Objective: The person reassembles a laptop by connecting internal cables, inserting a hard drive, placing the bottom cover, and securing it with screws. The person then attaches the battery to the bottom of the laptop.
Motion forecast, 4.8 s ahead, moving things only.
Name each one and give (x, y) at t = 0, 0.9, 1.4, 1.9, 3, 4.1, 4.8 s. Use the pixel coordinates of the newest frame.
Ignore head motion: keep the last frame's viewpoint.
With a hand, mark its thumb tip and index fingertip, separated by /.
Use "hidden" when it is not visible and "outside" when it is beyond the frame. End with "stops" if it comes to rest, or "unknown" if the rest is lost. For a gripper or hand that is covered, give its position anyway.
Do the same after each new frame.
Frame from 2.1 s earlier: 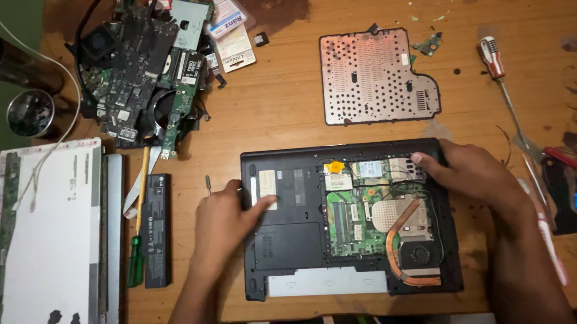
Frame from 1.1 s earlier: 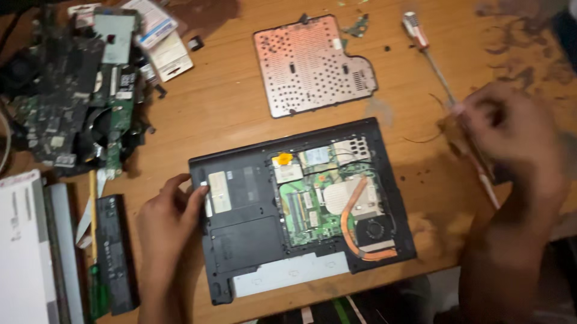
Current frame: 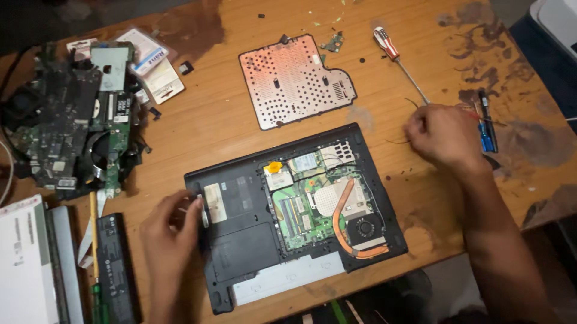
screwdriver with stars-and-stripes handle: (398, 60) (398, 60) (398, 60) (391, 52) (357, 163) (292, 133) (251, 180)
left hand: (198, 202)/(191, 193) (276, 202)/(274, 187) (258, 209)/(262, 197) (257, 203)/(258, 192) (266, 207)/(272, 200) (252, 201)/(263, 198) (258, 200)/(248, 187)
right hand: (412, 127)/(415, 127) (278, 191)/(279, 199) (417, 94)/(434, 87) (448, 71)/(443, 76) (294, 195)/(285, 191) (268, 189)/(265, 188) (267, 197)/(261, 191)

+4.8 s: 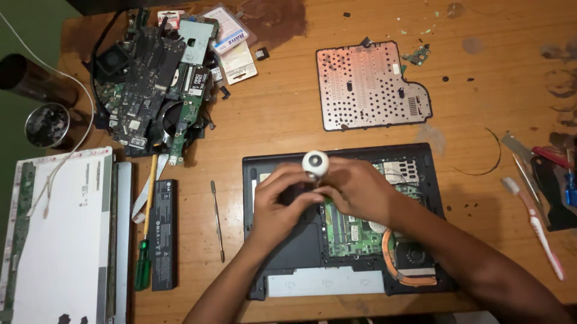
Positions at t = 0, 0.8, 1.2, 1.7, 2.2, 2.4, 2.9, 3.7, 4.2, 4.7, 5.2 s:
screwdriver with stars-and-stripes handle: (316, 173) (341, 150) (315, 173) (312, 163) (318, 161) (318, 156) (315, 160) (308, 165) (312, 176) (314, 175) (307, 175)
left hand: (318, 194)/(310, 179) (326, 183)/(316, 175) (319, 180)/(324, 172) (315, 174)/(319, 167) (316, 175)/(316, 167) (315, 174)/(320, 162) (315, 177)/(320, 167) (310, 176)/(310, 161) (312, 182)/(312, 177) (313, 182)/(316, 175) (313, 181)/(309, 176)
right hand: (322, 192)/(319, 186) (312, 186)/(323, 181) (313, 193)/(314, 184) (313, 191)/(319, 186) (313, 193)/(315, 178) (314, 184)/(316, 177) (314, 187)/(309, 178) (312, 193)/(309, 180) (311, 198)/(309, 190) (315, 197)/(312, 181) (318, 189)/(314, 185)

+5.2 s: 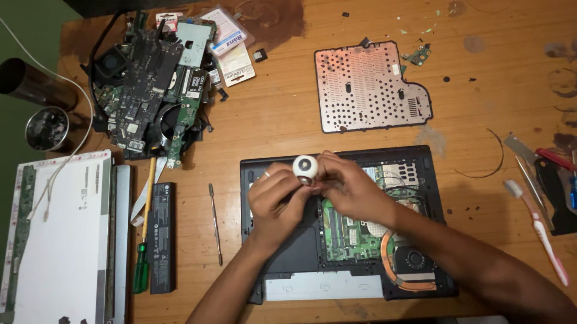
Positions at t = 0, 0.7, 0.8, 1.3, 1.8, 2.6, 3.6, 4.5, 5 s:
screwdriver with stars-and-stripes handle: (307, 176) (316, 173) (308, 171) (320, 173) (323, 179) (320, 172) (322, 177) stops
left hand: (313, 183)/(309, 178) (315, 182)/(312, 174) (309, 180)/(309, 177) (323, 185)/(317, 175) (321, 185)/(325, 187) (312, 183)/(313, 177) stops

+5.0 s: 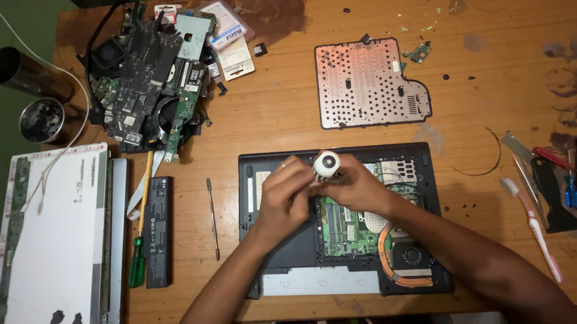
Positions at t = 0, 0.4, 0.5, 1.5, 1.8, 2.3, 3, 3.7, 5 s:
screwdriver with stars-and-stripes handle: (324, 173) (324, 171) (324, 171) (445, 116) (502, 86) (488, 86) (499, 89) stops
vented laptop bottom cover: (366, 84) (366, 84) (366, 84) (366, 84) (366, 84) (366, 84) (366, 84) (378, 83) (361, 159)
left hand: (309, 181)/(316, 173) (319, 180)/(318, 175) (317, 180)/(318, 175) (287, 162)/(292, 150) (266, 153)/(271, 147) (249, 145)/(255, 138) (254, 147)/(259, 140) (259, 150)/(264, 144) (284, 188)/(286, 142)
right hand: (312, 192)/(309, 183) (316, 192)/(316, 184) (317, 192)/(318, 183) (389, 128)/(395, 128) (492, 110)/(496, 128) (492, 117)/(509, 117) (479, 116)/(500, 117) (407, 119)/(416, 86) (455, 145)/(462, 105)

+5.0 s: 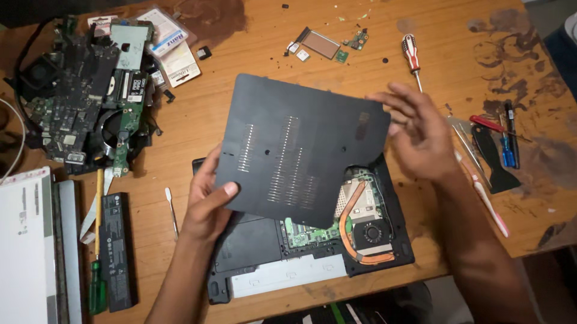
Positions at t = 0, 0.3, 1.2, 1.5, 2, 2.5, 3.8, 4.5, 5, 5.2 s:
vented laptop bottom cover: (299, 148) (294, 169) (327, 184) (330, 188) (331, 187) stops
left hand: (234, 187)/(234, 139) (232, 179)/(235, 147) (269, 184)/(275, 164) (275, 189)/(276, 164) (277, 191)/(269, 156) (275, 189)/(270, 158) (276, 189)/(275, 158) (279, 192)/(276, 161) stops
right hand: (391, 126)/(393, 87) (389, 132)/(368, 110) (359, 148)/(357, 121) (358, 157)/(359, 133) (359, 163)/(362, 131) (371, 162)/(359, 132) (371, 164)/(359, 129) (371, 165)/(360, 130) (369, 165)/(356, 131) (367, 166)/(355, 131)

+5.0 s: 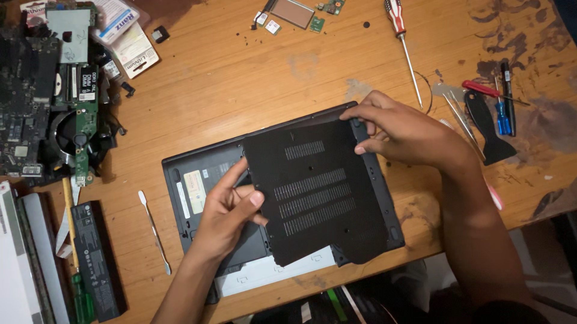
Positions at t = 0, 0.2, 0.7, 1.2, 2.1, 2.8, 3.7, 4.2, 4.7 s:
vented laptop bottom cover: (315, 188) (315, 188) (326, 184) (315, 185) (315, 187) (321, 188) (317, 188) (308, 198) (310, 199)
left hand: (257, 195)/(252, 157) (259, 195)/(252, 156) (279, 191)/(269, 143) (260, 195)/(253, 157) (274, 251)/(277, 162) (288, 268)/(277, 149) (275, 252)/(281, 159) (269, 244)/(273, 165) (273, 245)/(267, 201)
right hand: (355, 156)/(340, 117) (353, 157)/(339, 117) (356, 158)/(341, 115) (356, 158)/(344, 114) (358, 159)/(346, 119) (361, 157)/(348, 119) (372, 227)/(368, 143) (325, 247)/(281, 169) (313, 231)/(259, 166)

